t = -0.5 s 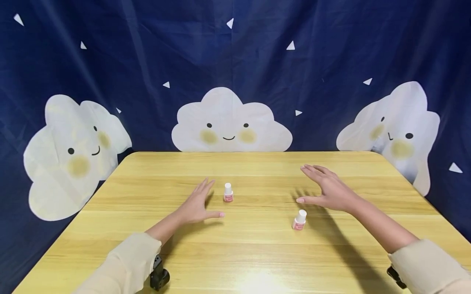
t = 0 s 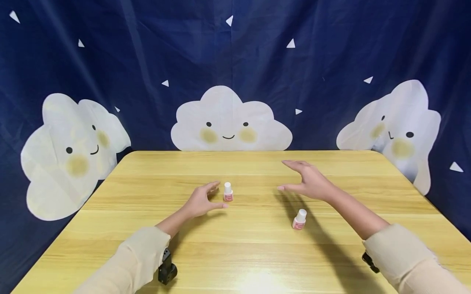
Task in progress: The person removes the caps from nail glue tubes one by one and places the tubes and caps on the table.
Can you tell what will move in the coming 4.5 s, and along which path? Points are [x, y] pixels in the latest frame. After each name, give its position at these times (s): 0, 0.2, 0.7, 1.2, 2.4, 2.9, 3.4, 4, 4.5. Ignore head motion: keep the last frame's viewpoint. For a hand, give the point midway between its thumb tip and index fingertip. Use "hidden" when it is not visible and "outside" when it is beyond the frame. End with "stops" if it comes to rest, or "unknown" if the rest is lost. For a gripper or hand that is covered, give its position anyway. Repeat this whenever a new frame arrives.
right hand: [281, 175] [272, 176] [254, 175] [236, 177] [224, 185] stops

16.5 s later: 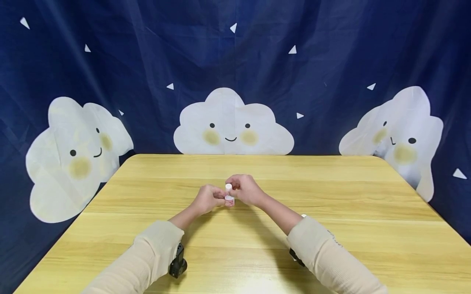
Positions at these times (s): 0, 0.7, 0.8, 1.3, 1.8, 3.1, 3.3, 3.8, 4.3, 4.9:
white nail glue cap: [229, 188] [230, 186] [230, 185] [234, 184] [235, 190] [245, 191] [244, 190] [244, 194] [243, 197] [244, 199]
right hand: [224, 190] [227, 190] [228, 190] [231, 189] [234, 191] [241, 192] [240, 190] [240, 197] [240, 201] [241, 202]

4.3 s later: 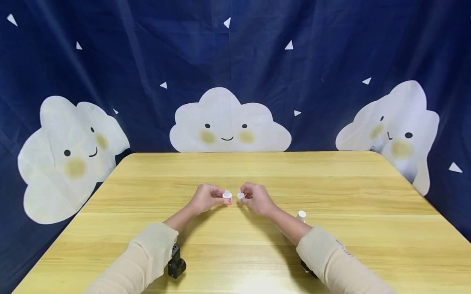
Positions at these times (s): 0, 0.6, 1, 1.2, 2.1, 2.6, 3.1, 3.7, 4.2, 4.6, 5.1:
left hand: [227, 201] [227, 200] [227, 201] [227, 201] [228, 200] [223, 190] [231, 190] [252, 212] [268, 224] [281, 226] [292, 226]
right hand: [238, 199] [239, 199] [240, 200] [240, 200] [246, 193] [257, 187] [271, 188] [283, 200] [293, 210] [298, 213] [300, 215]

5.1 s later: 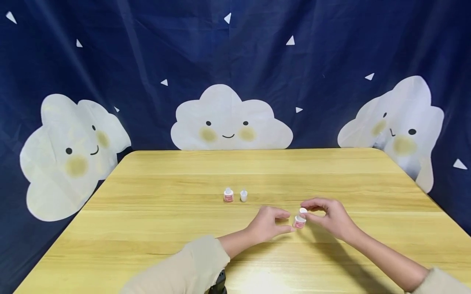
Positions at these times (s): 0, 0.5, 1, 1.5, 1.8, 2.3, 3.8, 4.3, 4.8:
left hand: [294, 224] [302, 224] stops

